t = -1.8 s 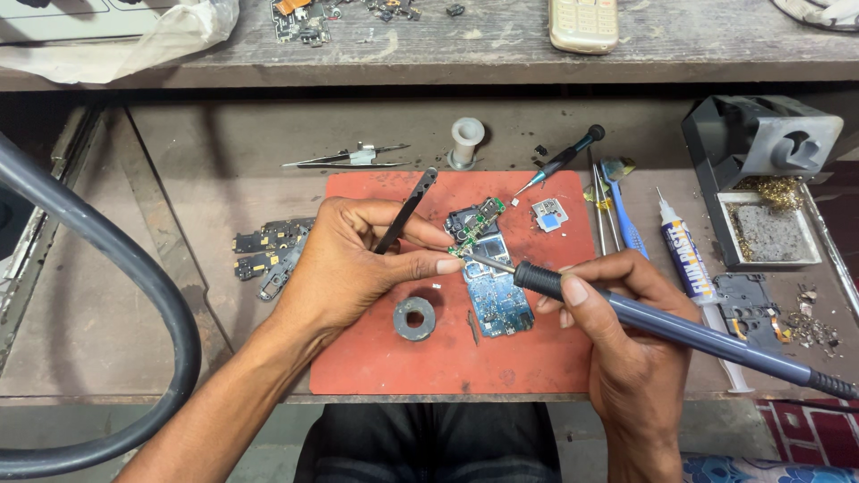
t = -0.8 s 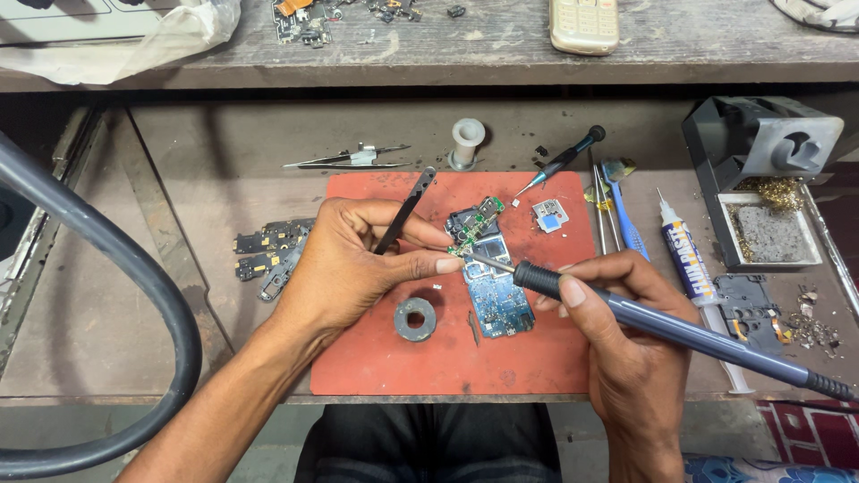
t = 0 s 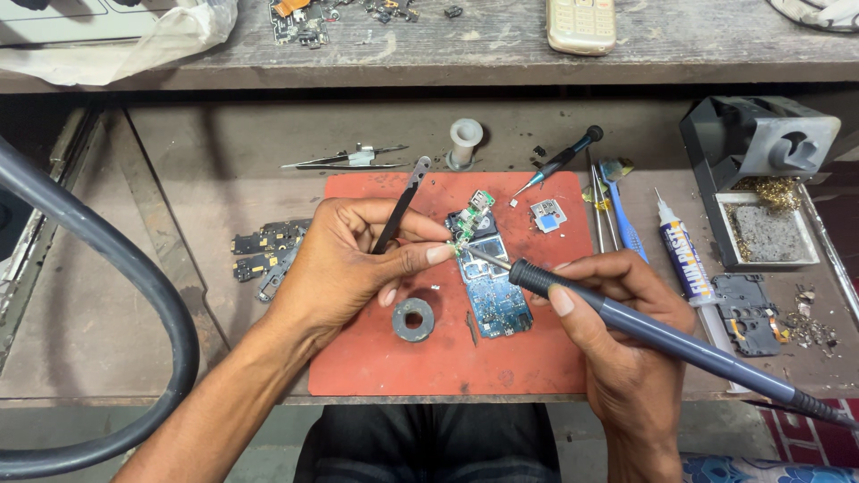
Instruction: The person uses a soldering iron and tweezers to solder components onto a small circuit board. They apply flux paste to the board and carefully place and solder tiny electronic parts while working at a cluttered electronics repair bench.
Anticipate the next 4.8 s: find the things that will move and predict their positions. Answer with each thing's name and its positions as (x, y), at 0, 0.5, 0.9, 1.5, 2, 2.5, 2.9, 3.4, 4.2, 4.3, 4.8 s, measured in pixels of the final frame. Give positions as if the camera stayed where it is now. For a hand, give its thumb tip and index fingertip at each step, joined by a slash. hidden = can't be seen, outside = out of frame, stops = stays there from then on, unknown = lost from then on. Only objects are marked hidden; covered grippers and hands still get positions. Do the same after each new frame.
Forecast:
blue-handled soldering iron: (655, 333) (654, 332) (656, 332) (655, 330) (655, 330) (655, 330) (655, 328) (656, 329) (656, 325) (660, 322) (666, 319)
small green circuit board: (470, 220) (473, 220) (475, 220) (475, 222) (474, 222) (473, 222) (473, 222) (475, 225) (476, 225) (475, 224) (421, 210)
left hand: (443, 255)/(446, 241) (442, 257)/(445, 241) (441, 257)/(446, 241) (441, 259)/(446, 242) (442, 259)/(447, 241) (443, 260)/(447, 242) (444, 259)/(449, 243) (443, 261)/(447, 243) (443, 260)/(448, 244) (444, 258)/(449, 242) (412, 232)/(406, 225)
right hand: (556, 294)/(565, 272) (557, 294)/(567, 273) (559, 294)/(568, 271) (560, 293)/(569, 271) (562, 293)/(569, 271) (559, 294)/(565, 272) (559, 295)/(565, 274) (562, 291)/(566, 273) (568, 291)/(567, 276) (575, 290)/(571, 277) (592, 282)/(579, 277)

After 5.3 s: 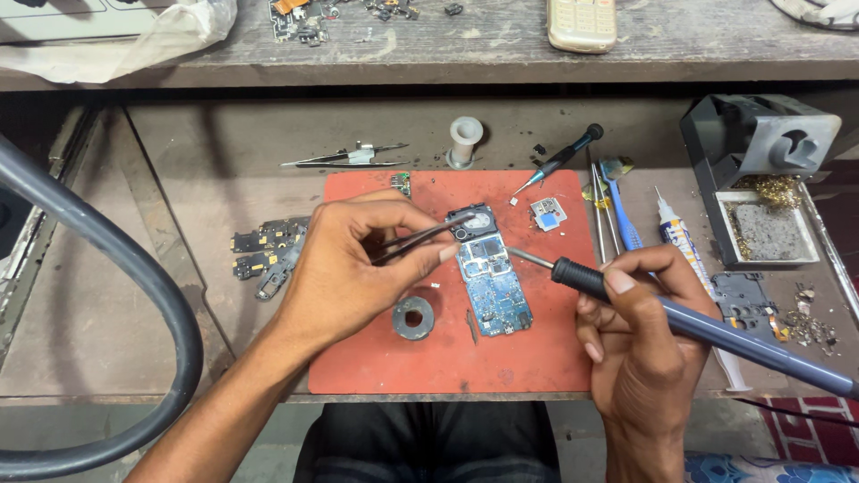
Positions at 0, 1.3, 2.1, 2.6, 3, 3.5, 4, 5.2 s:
blue-handled soldering iron: (685, 321) (712, 314) (707, 324) (706, 323) (706, 326) (706, 325) (704, 325) (695, 341)
black tweezers: (417, 239) (384, 231) (439, 250) (443, 251) (442, 251) (441, 253) stops
left hand: (447, 249)/(444, 244) (411, 261)/(408, 245) (453, 278)/(462, 261) (460, 278)/(468, 259) (460, 281)/(468, 262) (458, 277)/(459, 278) (457, 277)/(463, 261) (451, 281)/(458, 270)
right hand: (622, 278)/(615, 281) (695, 269)/(682, 291) (679, 283)/(665, 299) (677, 283)/(665, 298) (675, 283)/(664, 300) (677, 284)/(664, 300) (677, 285)/(664, 296) (607, 307)/(614, 295)

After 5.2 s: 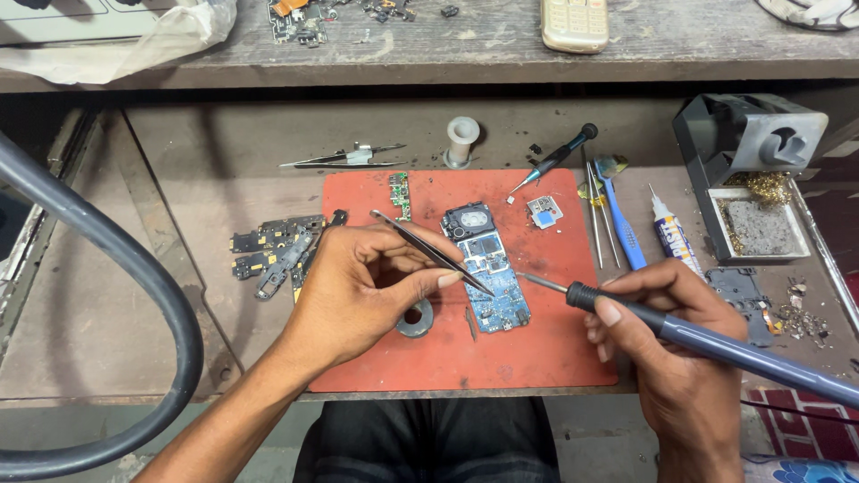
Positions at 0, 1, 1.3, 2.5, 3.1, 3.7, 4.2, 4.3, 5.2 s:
blue-handled soldering iron: (691, 335) (681, 348) (680, 351) (675, 372) (672, 375) (671, 379) stops
right hand: (604, 303)/(611, 291) (585, 327)/(591, 313) (583, 328)/(589, 314) (579, 344)/(587, 321) (570, 347)/(586, 325) stops

